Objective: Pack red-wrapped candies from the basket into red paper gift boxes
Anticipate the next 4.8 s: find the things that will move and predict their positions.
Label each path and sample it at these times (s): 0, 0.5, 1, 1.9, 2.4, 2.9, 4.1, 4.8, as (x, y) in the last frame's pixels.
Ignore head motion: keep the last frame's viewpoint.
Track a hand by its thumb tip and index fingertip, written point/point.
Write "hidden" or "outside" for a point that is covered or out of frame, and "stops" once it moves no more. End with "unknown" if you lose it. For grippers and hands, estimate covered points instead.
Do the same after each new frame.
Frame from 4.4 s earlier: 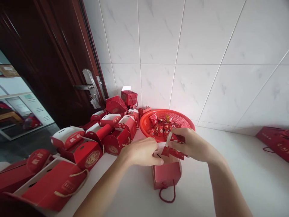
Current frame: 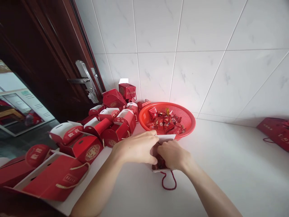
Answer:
red gift box with dark red cord handles: hidden hidden (165, 157) (167, 160) (168, 164) (168, 167) (176, 172) (175, 170)
handful of red-wrapped candies and packets: (160, 160) (160, 159) (162, 154) hidden hidden hidden hidden hidden
right hand: (164, 160)/(162, 160) (167, 159)/(160, 159) (177, 157)/(171, 151) (178, 156)/(177, 150) (178, 158)/(176, 161) (177, 153)/(174, 147) (184, 163)/(185, 161) (184, 169)/(185, 164)

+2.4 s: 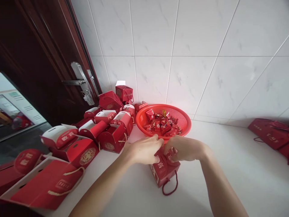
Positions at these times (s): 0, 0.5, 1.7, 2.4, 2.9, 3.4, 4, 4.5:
red gift box with dark red cord handles: (164, 166) (165, 168) (172, 173) (172, 172) (172, 172) (172, 175) (184, 167) (185, 164)
left hand: (157, 161)/(159, 152) (162, 165)/(166, 155) (175, 171)/(165, 156) (168, 173)/(163, 156) (162, 164)/(159, 152) (167, 149)/(172, 139) (187, 158)/(193, 139) (189, 162)/(184, 147)
right hand: (174, 159)/(173, 163) (174, 155)/(171, 148) (180, 164)/(181, 162) (181, 170)/(181, 165) (176, 164)/(180, 166) (171, 157)/(178, 160) (179, 150)/(185, 150) (187, 149)/(184, 144)

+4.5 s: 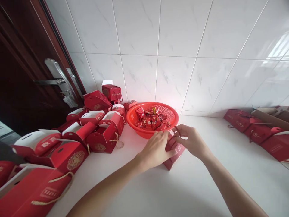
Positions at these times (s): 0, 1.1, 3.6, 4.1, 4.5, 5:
red gift box with dark red cord handles: (174, 152) (191, 149) (224, 116) stops
red gift box with round flaps and tan rope handles: (102, 139) (102, 139) (102, 139) (102, 139) (102, 139) (109, 146)
left hand: (177, 150)/(173, 138) (186, 152)/(184, 136) unknown
right hand: (175, 139)/(173, 135) (198, 130)/(200, 135) (216, 123)/(218, 120) (192, 124)/(193, 128) (164, 170)/(166, 177) (153, 179)/(153, 185)

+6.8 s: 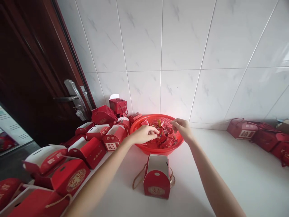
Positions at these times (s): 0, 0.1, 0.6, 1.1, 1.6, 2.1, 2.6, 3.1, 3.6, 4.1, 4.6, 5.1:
handful of red-wrapped candies: hidden hidden hidden hidden hidden (167, 122) (171, 122) (173, 123) (176, 122) (177, 122) (176, 123) (173, 121)
left hand: (157, 136)/(159, 136) (164, 139)/(168, 139) (158, 141)/(160, 136) (161, 133)/(166, 133) (165, 137)/(164, 138) (167, 126)/(169, 123) (169, 128)/(169, 125) (159, 141)/(159, 138) (158, 136)/(159, 134) (160, 141)/(162, 134) (162, 140)/(162, 135) (166, 120)/(164, 120)
right hand: (169, 121)/(171, 126) (166, 122)/(169, 126) (170, 125)/(169, 125) (170, 125)/(169, 124) (171, 124)/(170, 123) (167, 122)/(171, 128) (168, 121)/(172, 124) (170, 120)/(171, 124) (173, 117)/(175, 121) (175, 118)/(175, 119) (173, 117)/(174, 120) (167, 123)/(169, 122)

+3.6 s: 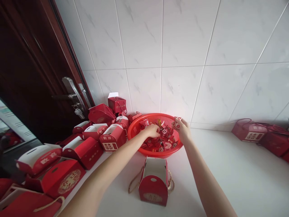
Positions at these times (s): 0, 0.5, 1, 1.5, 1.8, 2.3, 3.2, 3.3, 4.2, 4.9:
left hand: (157, 137)/(159, 135) (160, 143)/(162, 134) (162, 141)/(162, 135) (166, 121)/(164, 120) (167, 120)/(164, 123) (165, 117)/(161, 121) (166, 122)/(164, 121) (167, 124)/(166, 123) (153, 135)/(150, 130) (148, 134)/(149, 131)
right hand: (174, 117)/(175, 121) (175, 118)/(176, 120) (173, 118)/(174, 121) (167, 123)/(169, 122) (166, 125)/(169, 126) (168, 121)/(173, 125) (172, 118)/(173, 120) (167, 123)/(167, 122) (169, 122)/(171, 121) (170, 121)/(171, 121)

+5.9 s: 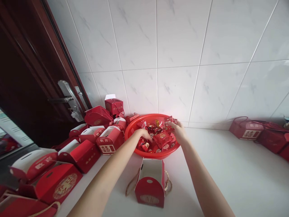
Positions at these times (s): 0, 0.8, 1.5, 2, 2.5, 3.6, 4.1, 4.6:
left hand: (152, 143)/(149, 136) (155, 126)/(153, 128) (157, 139)/(158, 135) (159, 126)/(158, 126) (147, 128)/(148, 130) (151, 139)/(155, 140) (152, 139)/(150, 139) (147, 138)/(152, 134)

